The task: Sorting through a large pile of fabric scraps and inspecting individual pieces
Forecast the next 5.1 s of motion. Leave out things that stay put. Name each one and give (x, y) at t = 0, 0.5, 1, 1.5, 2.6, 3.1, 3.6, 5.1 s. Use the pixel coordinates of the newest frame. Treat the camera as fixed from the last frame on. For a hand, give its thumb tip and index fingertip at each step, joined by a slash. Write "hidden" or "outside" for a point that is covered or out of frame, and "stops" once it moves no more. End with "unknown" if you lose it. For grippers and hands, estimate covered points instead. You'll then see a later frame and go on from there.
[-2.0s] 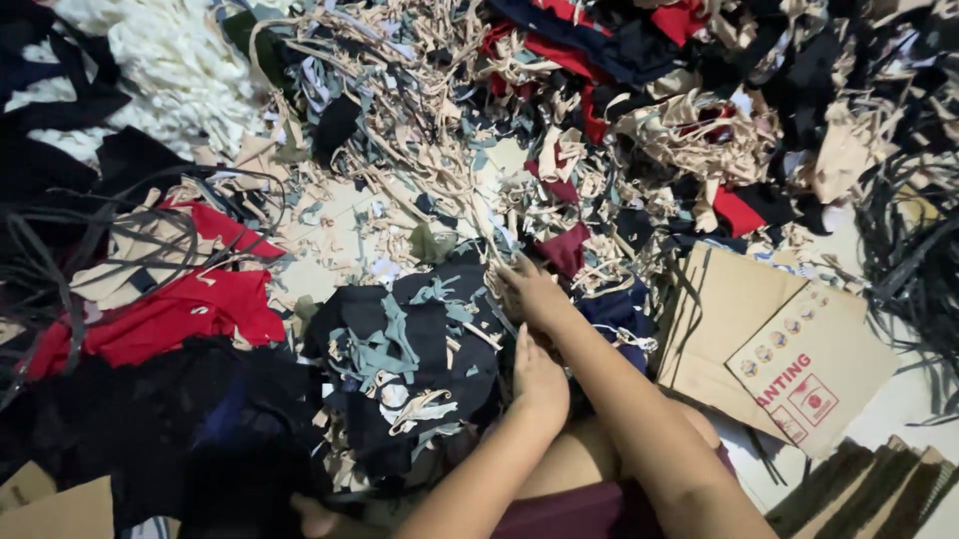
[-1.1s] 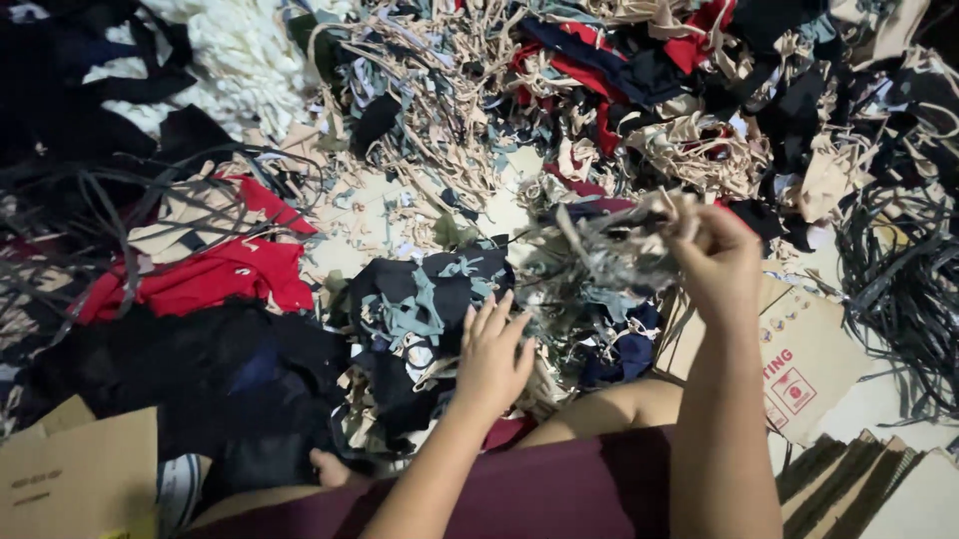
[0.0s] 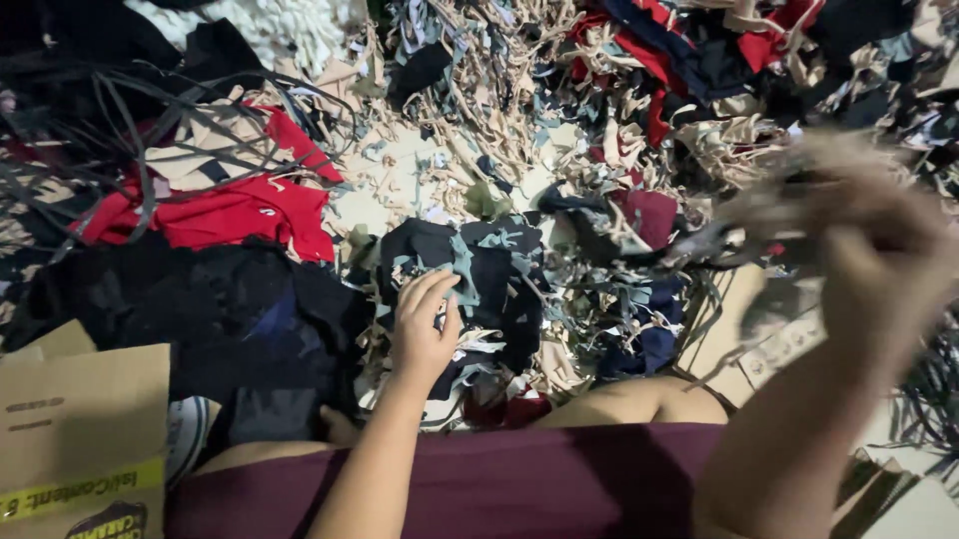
tangled bunch of beige fabric strips: (779, 198) (731, 207) (621, 249) (589, 236) (765, 253) (776, 251) (619, 212) (470, 269)
left hand: (451, 297)/(459, 279) (460, 299)/(470, 282) (611, 298)/(620, 267) (587, 287)/(588, 240) (673, 256)/(659, 228) (712, 228)/(725, 226) (639, 164)/(679, 150) (457, 281)/(437, 240)
right hand: (835, 227)/(816, 228) (745, 188)/(746, 197) (625, 266)/(634, 260) (586, 257)/(590, 248) (850, 237)/(857, 209) (883, 264)/(897, 230) (677, 250)/(691, 207) (512, 269)/(506, 244)

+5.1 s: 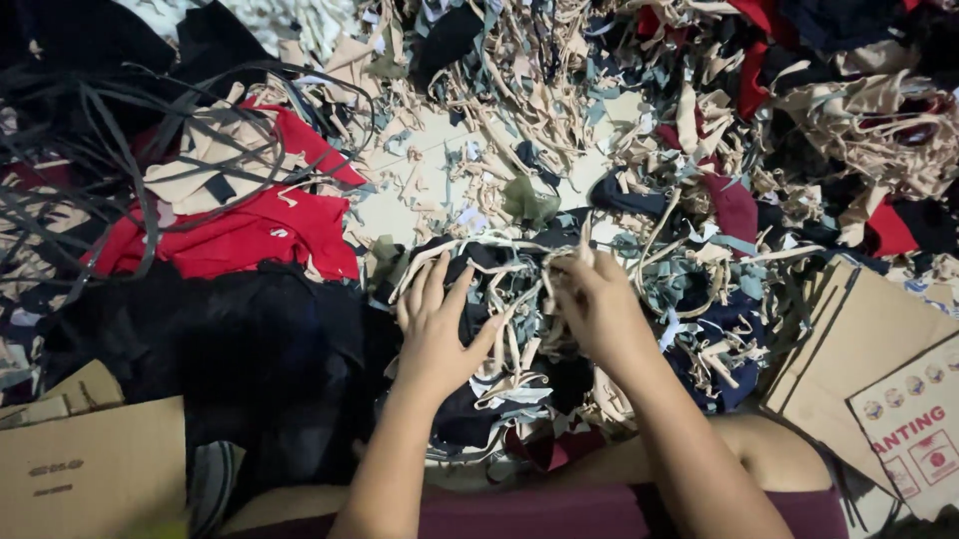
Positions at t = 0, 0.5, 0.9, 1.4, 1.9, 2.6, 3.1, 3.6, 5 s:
tangled bunch of beige fabric strips: (512, 296) (509, 298) (514, 296) (514, 296) (522, 290) (535, 295) stops
clump of gray-teal fabric scraps: (677, 279) (677, 279) (677, 279) (677, 279) (677, 279) (720, 276) (694, 263) (711, 249) (487, 333)
left hand: (497, 321)/(472, 272) (473, 338)/(476, 325) (493, 328)/(499, 273) (485, 337)/(472, 321) (481, 344)/(458, 348) (686, 305)/(704, 267) (689, 274)/(693, 253) (703, 245)/(701, 212) (467, 336)/(453, 313)
right hand: (563, 301)/(555, 272) (533, 342)/(523, 317) (527, 335)/(522, 314) (533, 361)/(527, 296) (530, 370)/(514, 325) (737, 293)/(739, 267) (714, 267)/(711, 251) (834, 306)/(863, 253) (545, 344)/(561, 307)

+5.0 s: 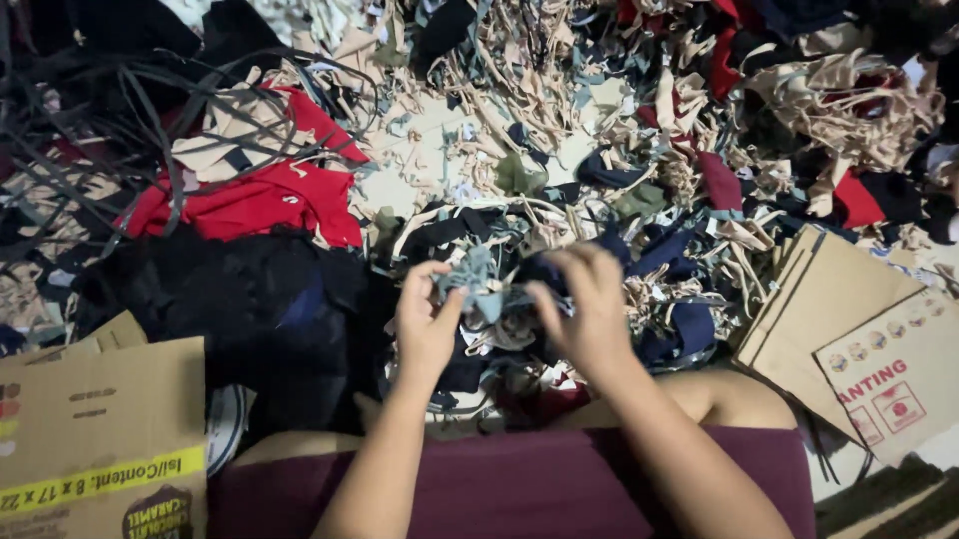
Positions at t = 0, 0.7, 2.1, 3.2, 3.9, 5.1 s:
clump of gray-teal fabric scraps: (479, 281) (485, 274) (484, 275) (487, 289) (484, 290) (482, 306)
left hand: (463, 288)/(449, 266) (478, 278)/(484, 295) (475, 293)/(477, 274) (470, 297)/(473, 294) (455, 293)/(454, 290) (441, 317)/(459, 290)
right hand: (530, 285)/(544, 250) (505, 293)/(515, 265) (489, 310)/(498, 303) (512, 288)/(508, 276) (509, 288)/(512, 280) (488, 317)/(486, 299)

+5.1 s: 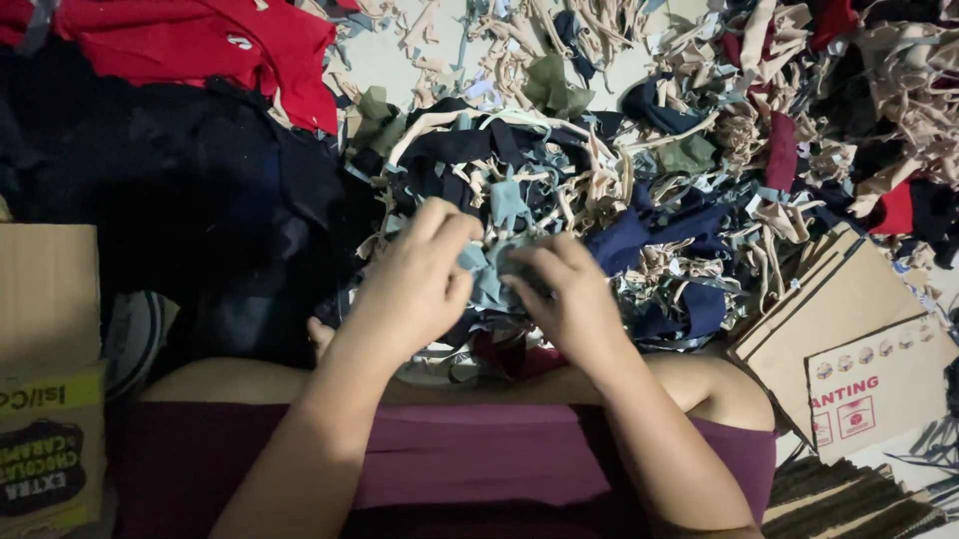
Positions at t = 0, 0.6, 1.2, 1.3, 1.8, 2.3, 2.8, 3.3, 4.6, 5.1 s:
long navy blue fabric piece: (652, 234) (671, 225) (836, 248) (827, 258) (766, 209) (876, 207) (885, 240) (883, 130) (918, 229) (910, 95)
left hand: (448, 270)/(478, 238) (548, 289)/(553, 217) (672, 310)/(691, 253) (725, 305)/(741, 230) (725, 244)/(717, 203) outside/(954, 180) (927, 237)/outside outside outside outside
right hand: (505, 277)/(507, 256) (615, 248)/(633, 203) (936, 285)/outside (937, 293)/outside (865, 282)/(870, 231) outside (931, 295)/(935, 207) (854, 305)/(837, 276) outside (727, 254)/(716, 243)

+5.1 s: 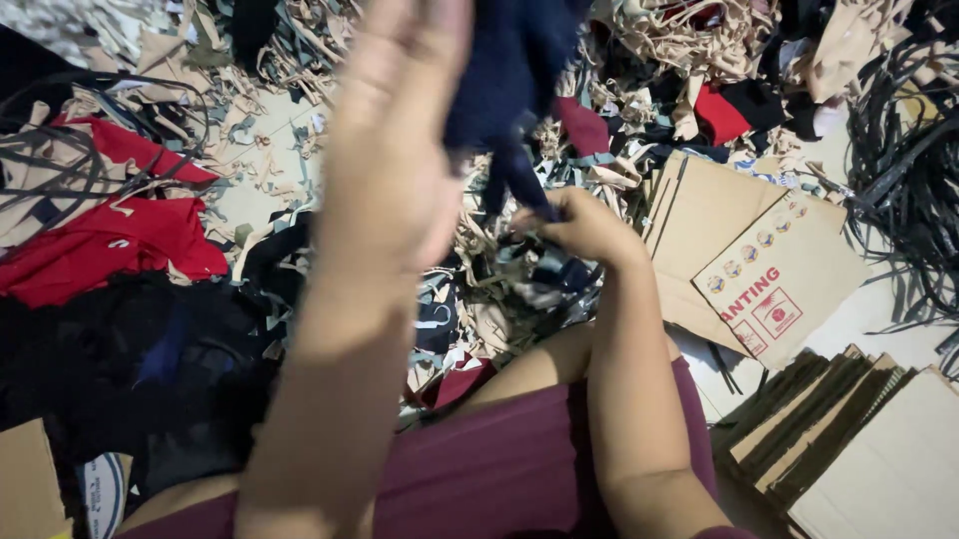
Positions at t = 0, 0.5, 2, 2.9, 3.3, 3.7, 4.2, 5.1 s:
long navy blue fabric piece: (509, 75) (383, 101) (675, 208) (351, 283) (350, 286) (349, 270) (348, 274) (348, 281)
left hand: (440, 15)/outside outside (571, 244)/(535, 147) (290, 322)/(284, 271) (320, 307)/(301, 281) (291, 294)/(272, 276) (292, 288)/(287, 274) (343, 303)/(317, 270)
right hand: (531, 230)/(515, 226) (672, 165)/(673, 144) (730, 262)/(774, 155) (404, 297)/(376, 219) (396, 269)/(371, 255) (392, 276)/(404, 242) (387, 274)/(377, 250) (374, 275)/(400, 217)

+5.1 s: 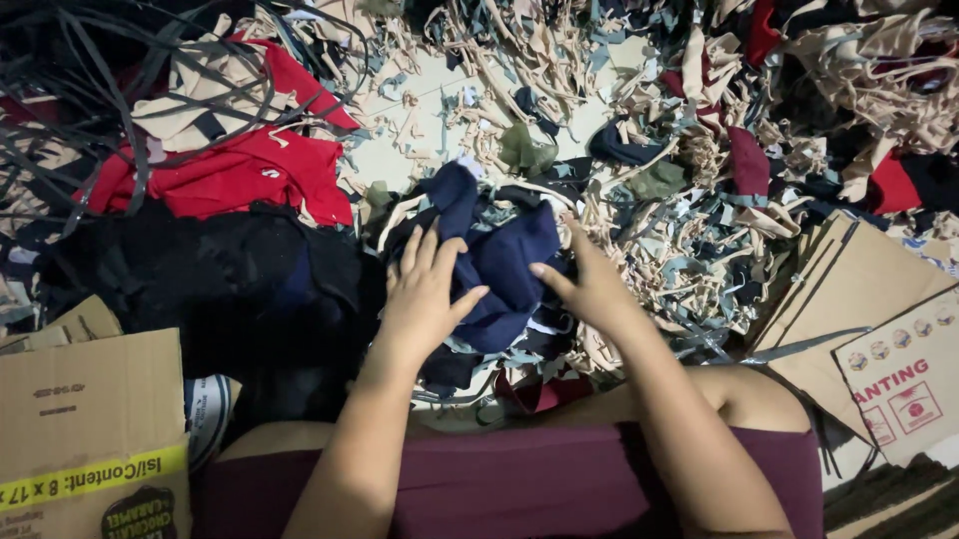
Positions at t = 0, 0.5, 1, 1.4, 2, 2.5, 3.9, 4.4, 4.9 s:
long navy blue fabric piece: (494, 269) (481, 268) (480, 266) (485, 272) (477, 271) (483, 279) (475, 245) (479, 257) (470, 248)
left hand: (483, 290)/(463, 250) (458, 285)/(443, 253) (452, 251)/(443, 232) (458, 275)/(443, 219) (430, 238)/(418, 218) (441, 240)/(423, 216) (389, 218)/(382, 211) (420, 238)/(414, 220) (444, 249)/(448, 246)
right hand: (530, 272)/(561, 218) (527, 266)/(556, 209) (520, 270)/(531, 242) (536, 254)/(549, 222) (517, 267)/(533, 219) (537, 244)/(562, 231) (578, 185)/(592, 174) (550, 217)/(557, 208) (524, 303)/(521, 277)

